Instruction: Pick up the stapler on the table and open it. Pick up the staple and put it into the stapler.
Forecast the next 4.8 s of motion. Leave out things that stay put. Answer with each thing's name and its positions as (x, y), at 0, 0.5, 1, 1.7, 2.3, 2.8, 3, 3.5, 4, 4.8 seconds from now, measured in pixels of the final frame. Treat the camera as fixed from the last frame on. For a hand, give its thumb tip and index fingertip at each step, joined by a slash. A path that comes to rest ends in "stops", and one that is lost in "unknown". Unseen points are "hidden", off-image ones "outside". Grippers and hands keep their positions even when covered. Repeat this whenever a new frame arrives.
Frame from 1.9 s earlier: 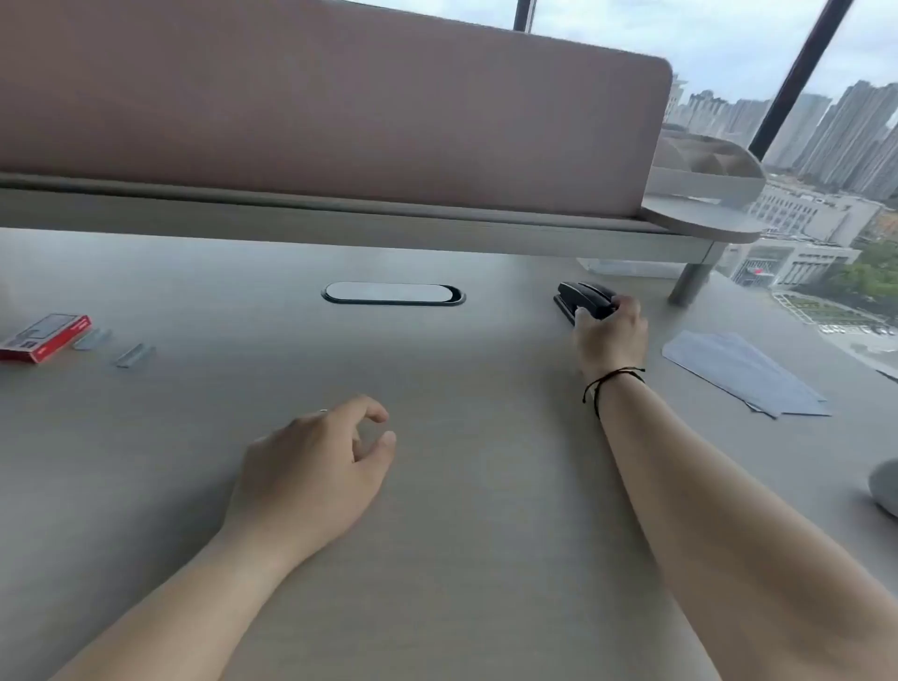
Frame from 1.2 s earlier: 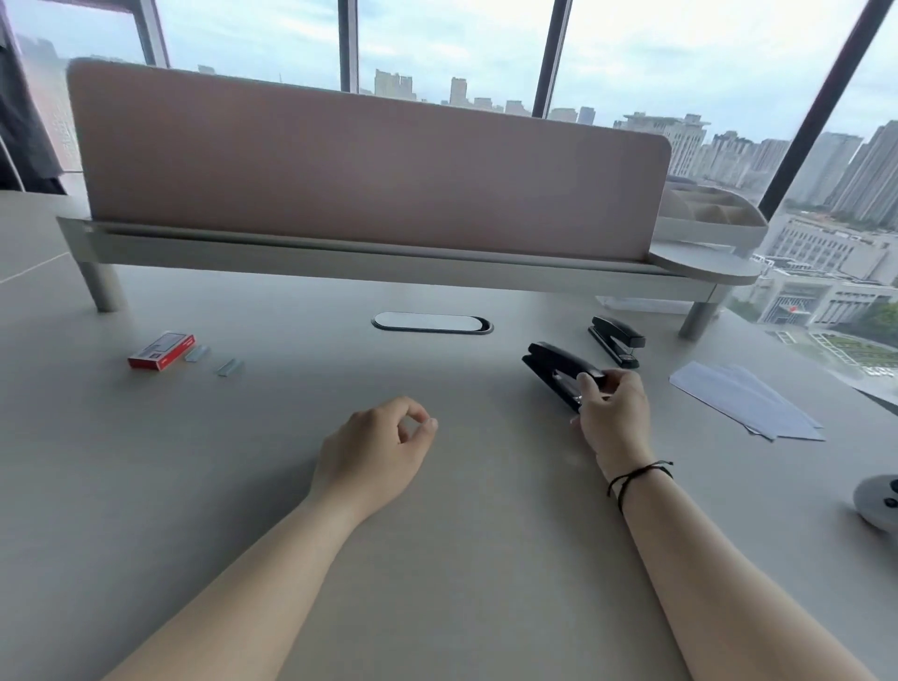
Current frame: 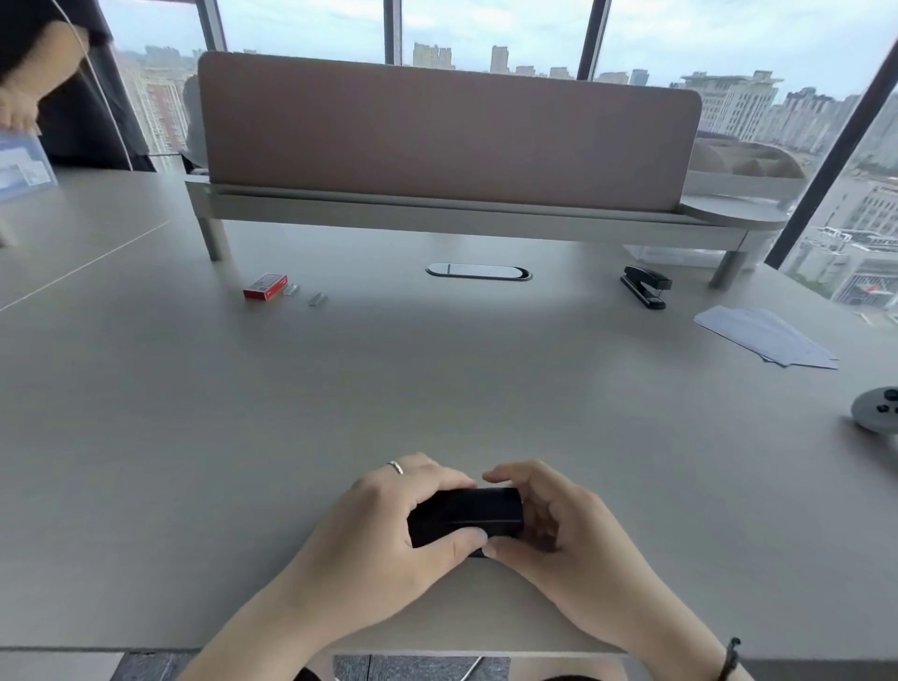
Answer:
black stapler: (462, 520) (449, 509) (411, 521) (406, 534) stops
silver strip of staples: (317, 299) (317, 299) (317, 299) (317, 299) (317, 299) (317, 298) (324, 299) (363, 327) (452, 385) (444, 475)
left hand: (483, 537)/(483, 487) (463, 485)/(469, 457) (286, 546)/(285, 492) (296, 483)/(308, 436) (282, 325)/(286, 326) (283, 321)/(282, 318) (282, 319)/(278, 312) (349, 339)/(336, 314) (459, 394)/(445, 383) (431, 493)/(437, 483)
right hand: (490, 546)/(484, 491) (483, 545)/(485, 501) (480, 542)/(483, 515) (481, 518)/(483, 478) (337, 328)/(356, 309) (311, 300)/(325, 296) (319, 301)/(329, 299) (365, 319)/(360, 337) (470, 377)/(439, 397) (459, 496)/(455, 457)

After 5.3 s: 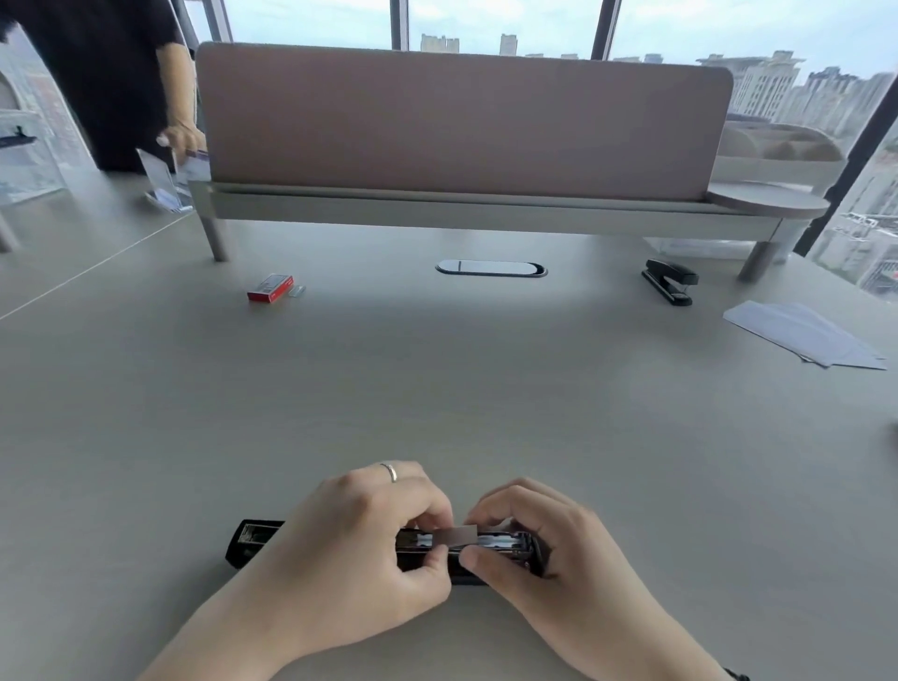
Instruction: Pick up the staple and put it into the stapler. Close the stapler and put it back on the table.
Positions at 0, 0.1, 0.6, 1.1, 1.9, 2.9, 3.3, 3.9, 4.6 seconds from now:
black stapler: (425, 556) (425, 557) (423, 557) (422, 557) (443, 556) (418, 545) (430, 535) (462, 535) (462, 539)
silver strip of staples: (455, 535) (455, 535) (454, 536) (456, 543) (496, 539) (500, 542) (500, 542) hidden hidden
left hand: (440, 558)/(445, 541) (440, 555)/(445, 541) (445, 554)/(442, 544) (448, 554)/(446, 536) (471, 564)/(470, 554) (343, 579)/(346, 536) (383, 531)/(420, 446) (468, 565)/(478, 519) (471, 564)/(483, 526)
right hand: (466, 560)/(467, 535) (465, 559)/(468, 537) (466, 557)/(462, 536) (465, 562)/(462, 540) (513, 570)/(510, 545) (503, 575)/(517, 567) (502, 575)/(513, 561) (509, 582)/(510, 513) (521, 549)/(515, 515)

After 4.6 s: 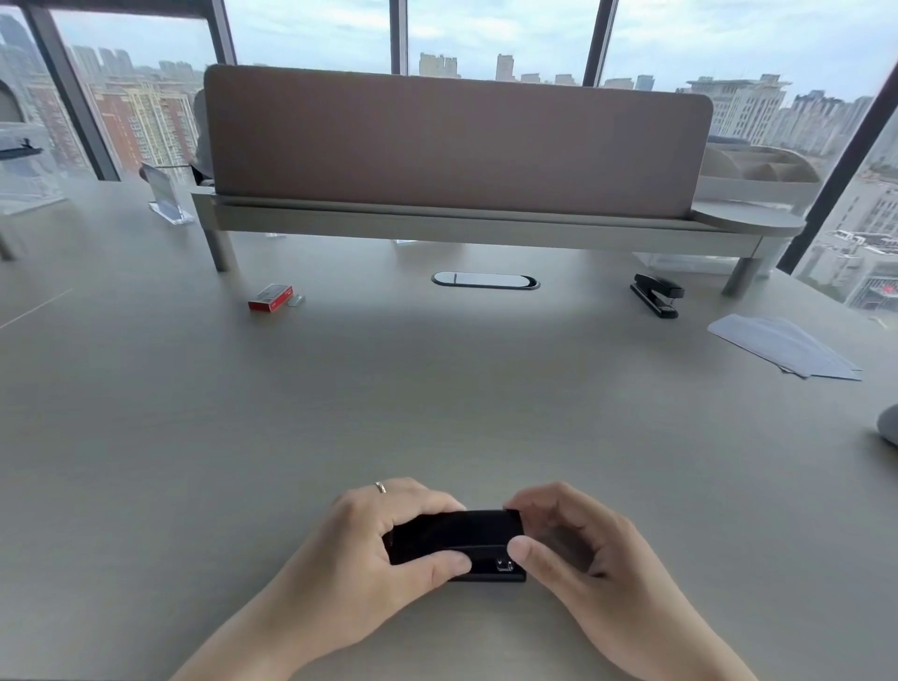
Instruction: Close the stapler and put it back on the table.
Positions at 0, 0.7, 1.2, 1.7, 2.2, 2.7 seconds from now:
black stapler: (455, 542) (468, 518) (499, 497) (523, 468) (586, 363) (619, 307)
left hand: (462, 560)/(474, 523) (456, 556)/(450, 469) (487, 522)/(488, 485) (516, 518)/(535, 480) (585, 392)/(583, 378) (619, 322)/(612, 317)
right hand: (509, 545)/(504, 513) (498, 581)/(498, 517) (520, 557)/(501, 516) (535, 532)/(522, 478) (601, 400)/(594, 376) (632, 330)/(624, 323)

